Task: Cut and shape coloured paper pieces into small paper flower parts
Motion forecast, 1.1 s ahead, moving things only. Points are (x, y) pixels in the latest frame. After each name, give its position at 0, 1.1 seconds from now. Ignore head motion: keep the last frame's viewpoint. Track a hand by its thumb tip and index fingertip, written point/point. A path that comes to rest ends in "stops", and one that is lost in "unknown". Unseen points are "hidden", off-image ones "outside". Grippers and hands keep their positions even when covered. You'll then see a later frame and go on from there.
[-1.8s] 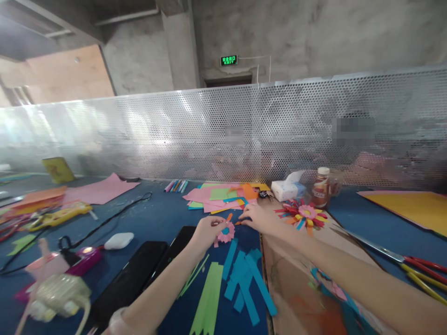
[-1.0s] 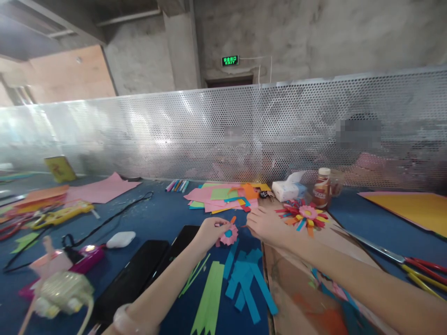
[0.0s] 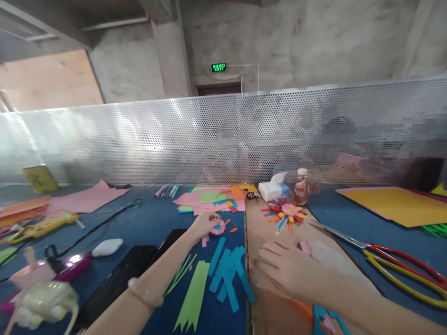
left hand: (223, 219)/(223, 216) (225, 239)/(227, 220)
right hand: (267, 271)/(268, 272) outside/(235, 287)

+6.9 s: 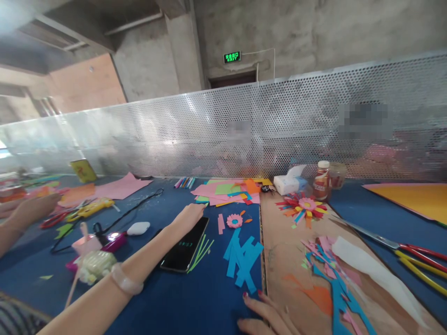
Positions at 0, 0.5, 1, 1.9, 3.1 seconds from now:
bunch of wide green paper strips: hidden hidden (258, 236) (253, 253) (246, 246)
left hand: (206, 213)/(207, 207) (201, 217)/(206, 211) (230, 246)/(251, 239) (255, 259)/(260, 269) (248, 245)/(256, 264)

